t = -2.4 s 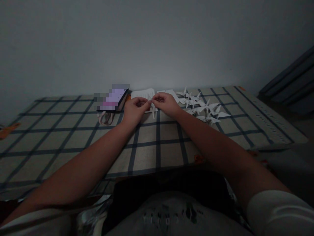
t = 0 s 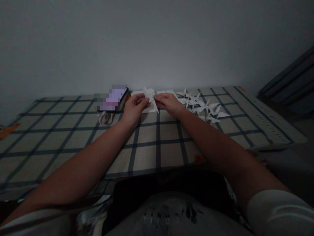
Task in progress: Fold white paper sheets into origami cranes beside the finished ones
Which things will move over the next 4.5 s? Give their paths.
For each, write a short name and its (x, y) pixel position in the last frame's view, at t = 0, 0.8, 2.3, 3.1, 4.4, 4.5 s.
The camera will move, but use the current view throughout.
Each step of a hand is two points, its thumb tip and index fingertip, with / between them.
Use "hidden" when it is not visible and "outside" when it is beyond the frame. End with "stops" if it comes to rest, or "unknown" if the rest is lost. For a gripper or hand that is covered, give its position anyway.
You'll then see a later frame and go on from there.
right hand: (152, 96)/(154, 100) (153, 101)/(154, 99) (152, 100)/(149, 98) (152, 100)/(149, 98) (150, 103)/(151, 98) (150, 104)/(152, 101)

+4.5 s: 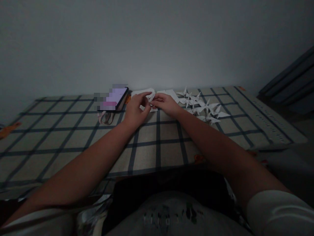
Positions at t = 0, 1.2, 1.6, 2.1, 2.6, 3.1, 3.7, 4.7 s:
left hand: (151, 105)/(151, 94) (153, 101)/(153, 104) (151, 101)/(152, 103) (151, 101)/(151, 102) (154, 103)/(154, 103) (154, 104)/(151, 105) (152, 100)/(148, 101) (153, 101)/(148, 101)

